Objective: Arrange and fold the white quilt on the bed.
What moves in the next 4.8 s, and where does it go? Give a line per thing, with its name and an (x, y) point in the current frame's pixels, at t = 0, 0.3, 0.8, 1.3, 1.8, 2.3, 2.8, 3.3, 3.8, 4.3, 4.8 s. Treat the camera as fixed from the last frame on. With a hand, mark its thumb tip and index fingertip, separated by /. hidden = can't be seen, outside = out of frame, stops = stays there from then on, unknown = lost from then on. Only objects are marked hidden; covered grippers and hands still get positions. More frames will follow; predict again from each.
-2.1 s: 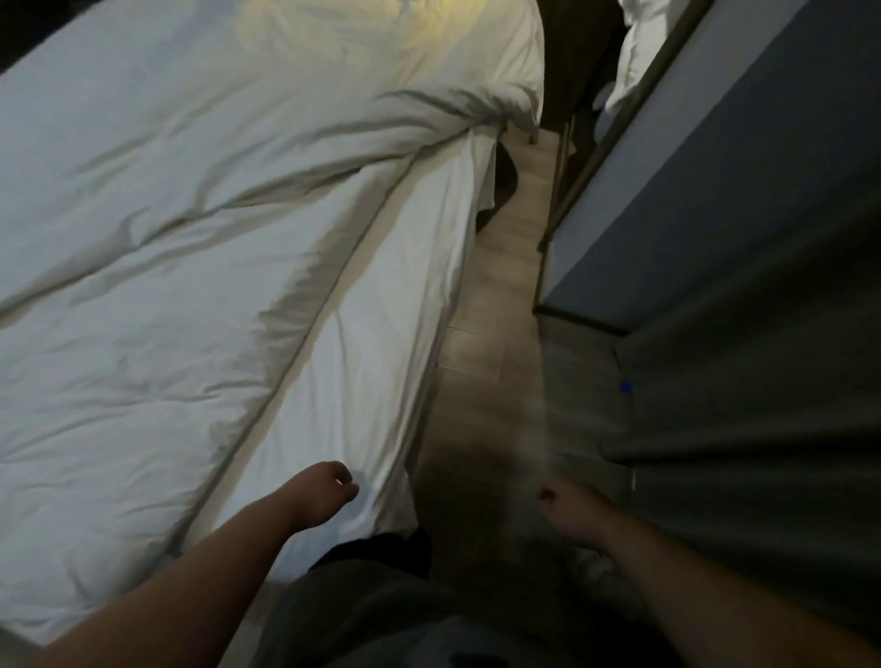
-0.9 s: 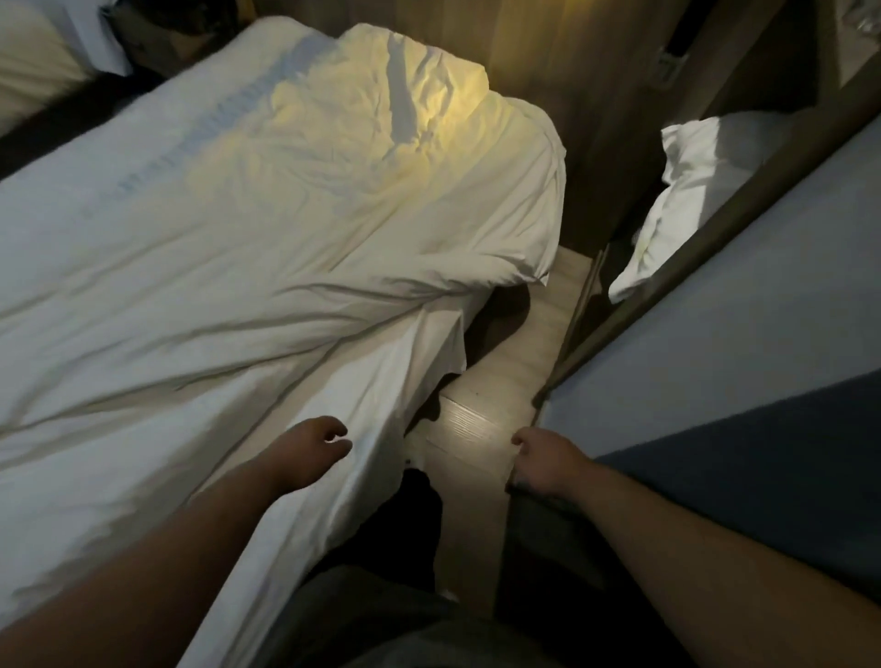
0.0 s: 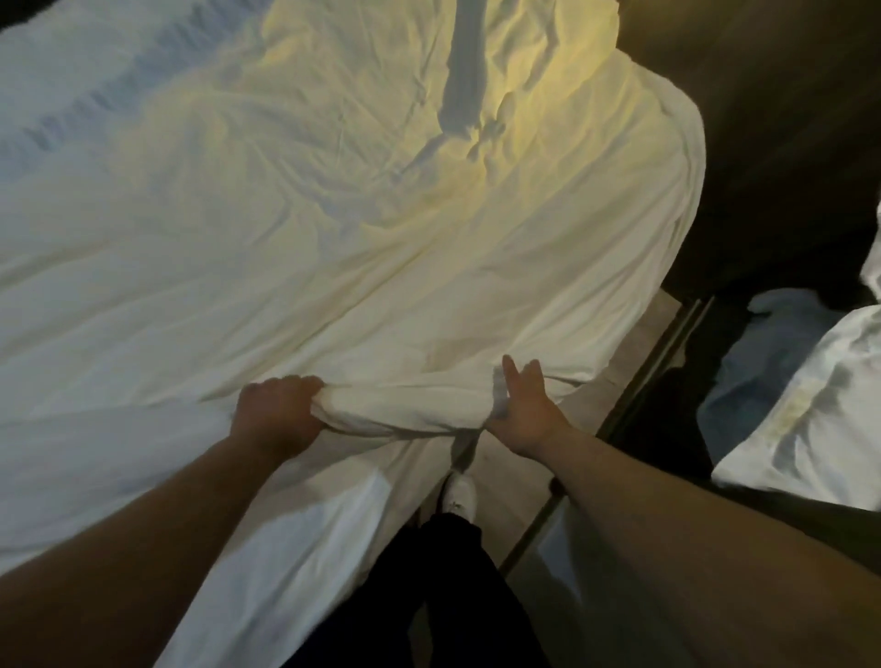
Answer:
white quilt: (303, 275) (269, 274) (143, 287) (147, 234) (76, 311) (45, 307) (115, 294) (193, 235) (272, 151) (372, 63) (414, 85)
left hand: (326, 403)/(323, 380) (298, 364)/(288, 352) (122, 328)/(114, 350) outside outside outside outside (167, 272)/(173, 290) (385, 177)/(383, 125) (421, 94)/(414, 91) (406, 9)/(388, 5)
right hand: (481, 418)/(502, 359) (488, 357)/(494, 358) (421, 138)/(428, 138) (242, 27)/(285, 14) (107, 195)/(102, 168) (77, 119)/(88, 111) (126, 172)/(136, 166) (277, 226)/(277, 211) (480, 221)/(516, 193) (531, 47)/(527, 44) (496, 19)/outside

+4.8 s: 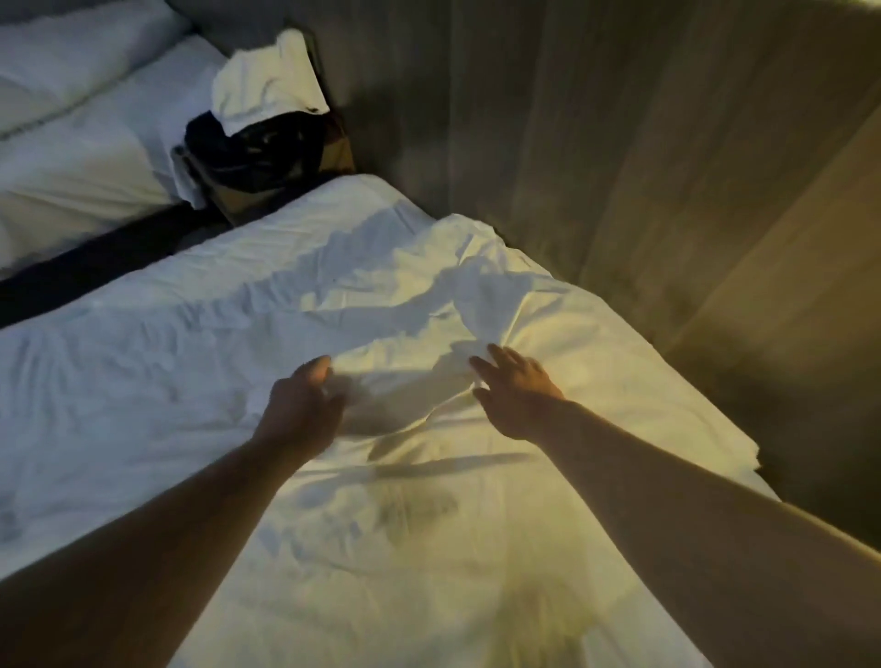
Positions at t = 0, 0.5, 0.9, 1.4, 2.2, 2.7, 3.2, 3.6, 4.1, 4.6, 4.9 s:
white quilt: (358, 468) (355, 394) (346, 373) (372, 387) (430, 390) (417, 382) (382, 361) (377, 367) (294, 388) (173, 551) (173, 551)
left hand: (354, 391)/(341, 376) (346, 402)/(316, 387) (282, 275)/(257, 285) (349, 345)/(325, 311) (374, 341)/(357, 321) (401, 340)/(381, 307) (316, 270)/(305, 259) (334, 308)/(320, 316) (329, 427)/(322, 414) outside outside
right hand: (478, 389)/(472, 352) (460, 327)/(496, 292) (468, 238)/(476, 229) (465, 319)/(477, 290) (571, 399)/(595, 361) (479, 352)/(497, 316) (478, 285)/(481, 275) (459, 312)/(465, 305) (443, 372)/(463, 356) outside/(382, 654) outside

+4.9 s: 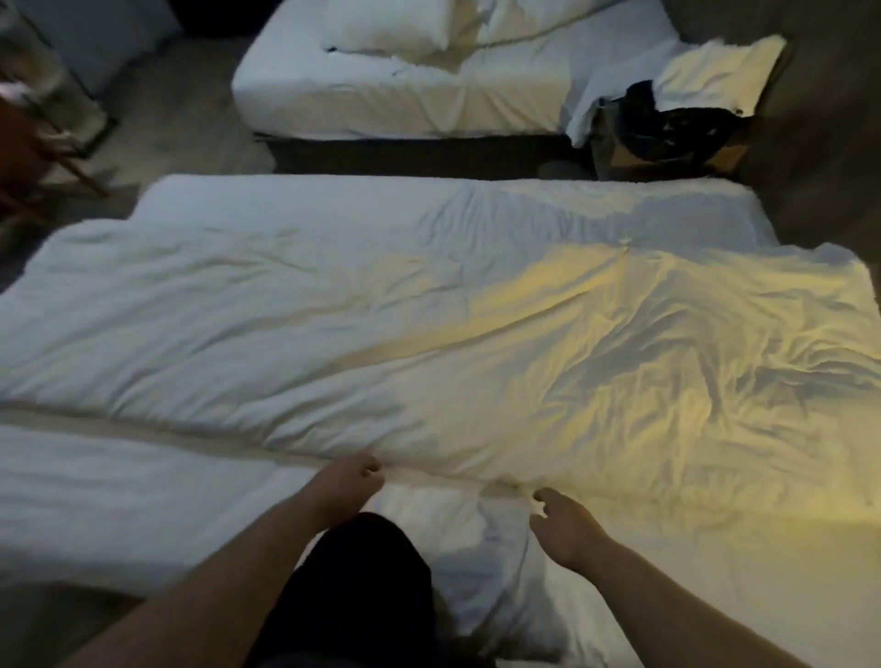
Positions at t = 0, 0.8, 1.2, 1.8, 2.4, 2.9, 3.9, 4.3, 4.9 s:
white quilt: (427, 358) (427, 358) (427, 358) (410, 348) (402, 341) (318, 291) stops
left hand: (384, 479)/(383, 481) (132, 540)/(143, 530) (164, 440)/(175, 433) (296, 290)/(286, 260) (309, 287)/(287, 260) (261, 359)/(261, 350) outside outside outside
right hand: (529, 512)/(534, 491) (333, 510)/(349, 489) (314, 452)/(333, 437) (411, 293)/(432, 266) (396, 291)/(417, 273) (353, 362)/(382, 355) outside outside outside

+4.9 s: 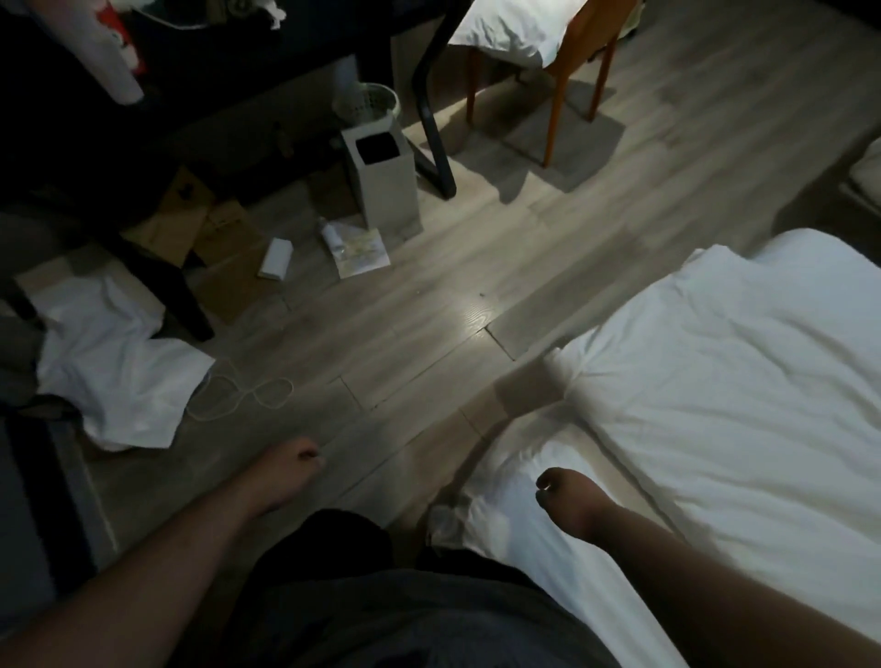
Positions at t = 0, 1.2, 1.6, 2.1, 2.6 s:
white quilt: (771, 427) (771, 427) (771, 427) (771, 427) outside
left hand: (321, 461)/(321, 464) (528, 208)/(529, 213) (669, 208)/(664, 215) (794, 281)/(803, 287) (792, 309)/(792, 307)
right hand: (543, 489)/(540, 483) (579, 360)/(572, 364) (650, 382)/(643, 392) (650, 377)/(643, 395) (668, 382)/(670, 415)

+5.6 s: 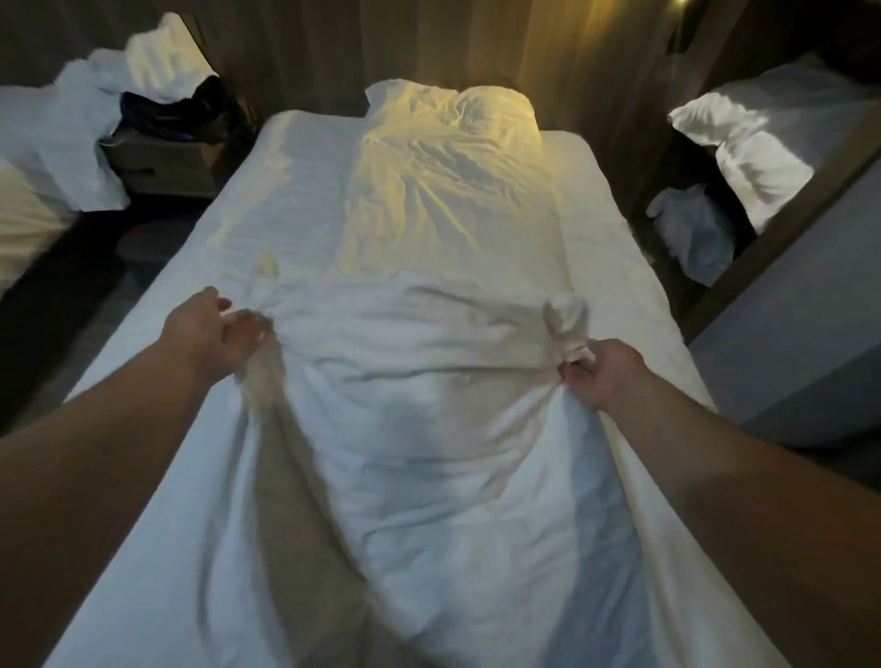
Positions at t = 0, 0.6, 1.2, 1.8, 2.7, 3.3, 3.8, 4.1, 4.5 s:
white quilt: (440, 344) (432, 348) (447, 315) (438, 323) (457, 295) stops
left hand: (236, 296)/(240, 303) (276, 402)/(281, 404) (298, 277)/(248, 272) (380, 367)/(352, 326) outside unknown
right hand: (575, 341)/(567, 348) (546, 390)/(573, 397) (579, 300)/(588, 306) (480, 373)/(504, 340) outside unknown

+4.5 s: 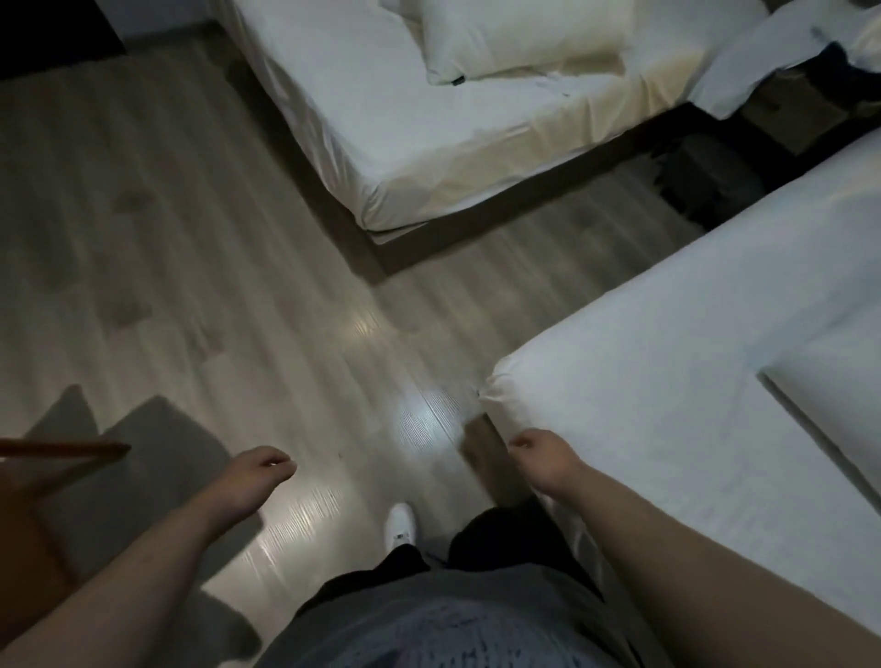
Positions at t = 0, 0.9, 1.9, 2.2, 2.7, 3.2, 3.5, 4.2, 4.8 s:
white quilt: (840, 399) (840, 399) (840, 399) (840, 399) (840, 399) (840, 399) (840, 399) (840, 399) outside
left hand: (293, 466)/(295, 469) (378, 199)/(380, 199) (510, 127)/(503, 130) (571, 110)/(564, 114) (661, 93)/(655, 100) (723, 93)/(718, 98) (771, 111)/(772, 112) outside outside
right hand: (515, 449)/(509, 456) (527, 261)/(524, 267) (597, 212)/(591, 218) (661, 203)/(653, 215) (724, 188)/(715, 199) (762, 161)/(751, 173) (792, 186)/(779, 200) outside outside

